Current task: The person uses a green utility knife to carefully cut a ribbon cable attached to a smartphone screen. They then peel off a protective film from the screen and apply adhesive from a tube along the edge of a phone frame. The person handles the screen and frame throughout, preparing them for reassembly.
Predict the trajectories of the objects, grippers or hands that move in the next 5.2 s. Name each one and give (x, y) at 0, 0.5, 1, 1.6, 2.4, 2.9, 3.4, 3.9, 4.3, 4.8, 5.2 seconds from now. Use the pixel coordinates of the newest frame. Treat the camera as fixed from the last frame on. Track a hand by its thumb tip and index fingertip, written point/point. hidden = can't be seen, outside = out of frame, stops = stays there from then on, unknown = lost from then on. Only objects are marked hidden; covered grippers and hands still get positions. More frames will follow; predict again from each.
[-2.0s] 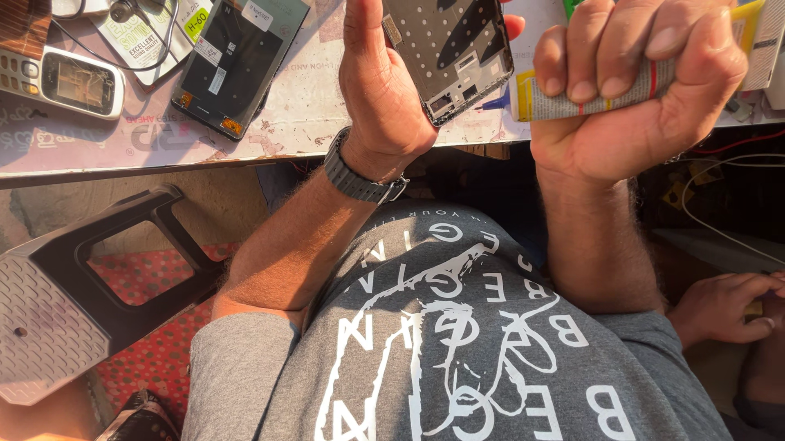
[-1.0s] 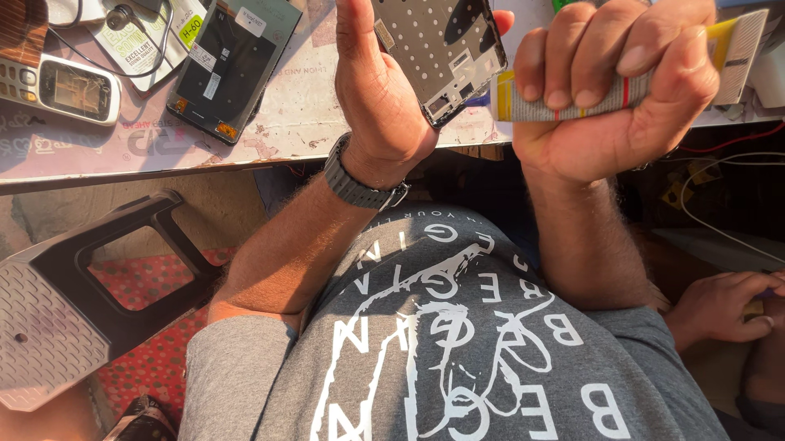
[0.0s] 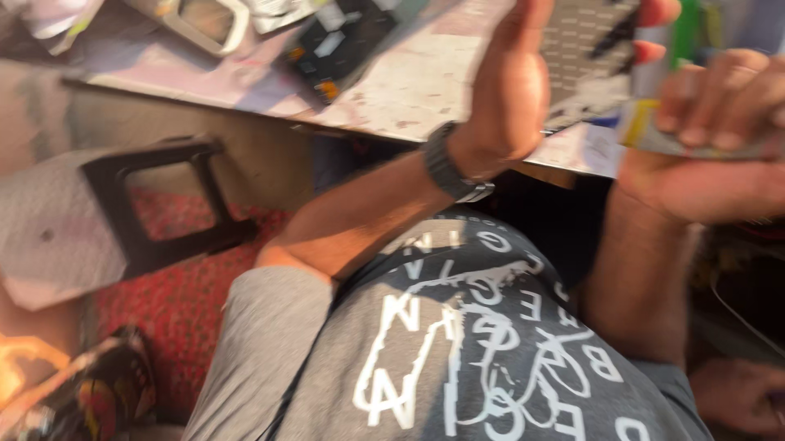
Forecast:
black perforated phone frame: (589, 55) (554, 58) (549, 57) (549, 57) (548, 55) (548, 56) (548, 54) (544, 53) (547, 52) (550, 50) (564, 63)
yellow and grey adhesive tube: (730, 137) (743, 144) (730, 148) (733, 145) (751, 138) (752, 138) (762, 134) (758, 135) (772, 134) (778, 131) (751, 145)
left hand: outside/(624, 2) outside/(586, 3) outside/(582, 4) outside/(582, 1) outside outside outside/(583, 2) outside/(583, 6) outside/(586, 8) outside/(587, 7) (488, 4)/(595, 21)
right hand: outside/(741, 125) outside/(753, 128) outside/(746, 127) outside/(750, 124) outside/(749, 126) outside/(753, 123) outside/(757, 123) outside/(758, 120) outside/(768, 118) outside/(778, 112) outside/(758, 126)

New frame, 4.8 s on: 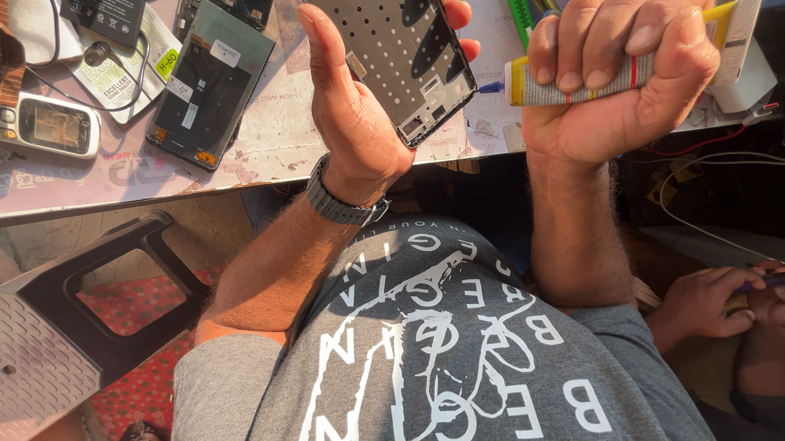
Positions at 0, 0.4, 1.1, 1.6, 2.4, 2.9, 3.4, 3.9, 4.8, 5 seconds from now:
black perforated phone frame: (400, 59) (419, 66) (418, 65) (412, 67) (413, 68) (412, 68) (414, 66) (413, 68) (408, 63) (403, 63)
yellow and grey adhesive tube: (630, 69) (610, 89) (577, 95) (597, 77) (598, 77) (596, 79) (614, 69) (611, 71) (622, 70) (627, 78)
left hand: (297, 33)/(419, 9) (324, 35)/(434, 18) (324, 43)/(438, 23) (319, 47)/(432, 20) (320, 47)/(441, 26) (319, 46)/(442, 29) (321, 42)/(446, 29) (325, 43)/(447, 31) (326, 44)/(438, 17) (319, 39)/(435, 17)
right hand: (693, 31)/(625, 52) (680, 35)/(609, 71) (628, 47)/(572, 79) (649, 37)/(586, 63) (652, 32)/(589, 59) (654, 34)/(587, 64) (674, 27)/(604, 57) (670, 29)/(603, 57) (689, 32)/(615, 50) (700, 50)/(620, 54)

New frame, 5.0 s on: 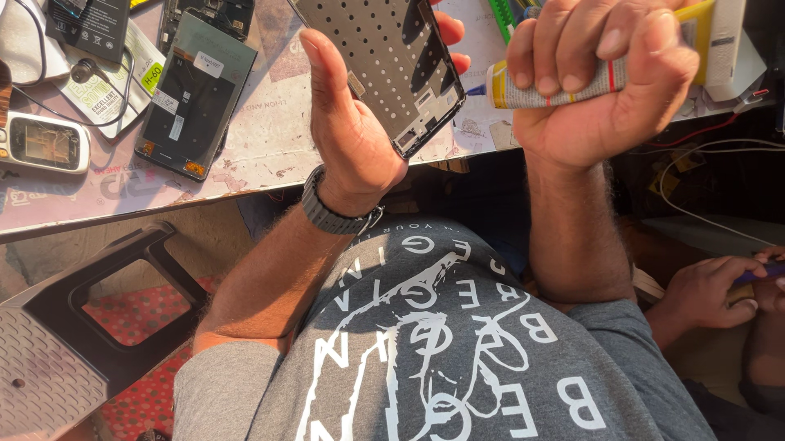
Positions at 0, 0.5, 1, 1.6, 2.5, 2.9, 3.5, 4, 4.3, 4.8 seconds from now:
black perforated phone frame: (385, 66) (385, 65) (388, 67) (396, 71) (406, 102) (406, 110) stops
yellow and grey adhesive tube: (610, 71) (607, 73) (608, 73) (600, 72) (586, 113) (574, 113) (571, 129) stops
left hand: (299, 46)/(415, 18) (292, 43)/(410, 25) (300, 38)/(405, 12) (306, 41)/(408, 8) (332, 63)/(421, 50) (333, 69)/(422, 67) (337, 71)/(420, 70) (341, 69)/(417, 70) (351, 73)/(416, 65) (352, 72)/(419, 69)
right hand: (681, 41)/(602, 47) (666, 32)/(601, 52) (667, 33)/(601, 53) (658, 31)/(592, 51) (630, 74)/(577, 97) (616, 74)/(562, 97) (606, 95)/(561, 116) (606, 92)/(561, 113) (604, 96)/(557, 116) (605, 90)/(553, 114)

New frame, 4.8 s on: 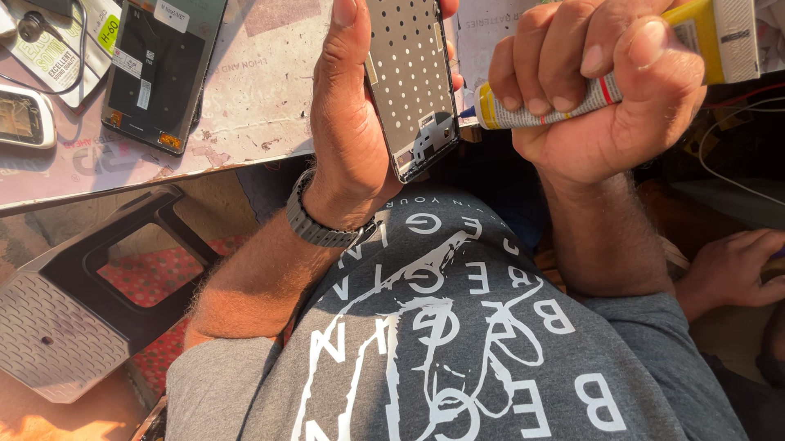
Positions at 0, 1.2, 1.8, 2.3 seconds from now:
yellow and grey adhesive tube: (604, 87) (601, 93) (607, 70) (606, 84)
right hand: (656, 41)/(586, 72) (653, 48)/(588, 73) (681, 36)/(586, 51) (660, 37)/(587, 64)

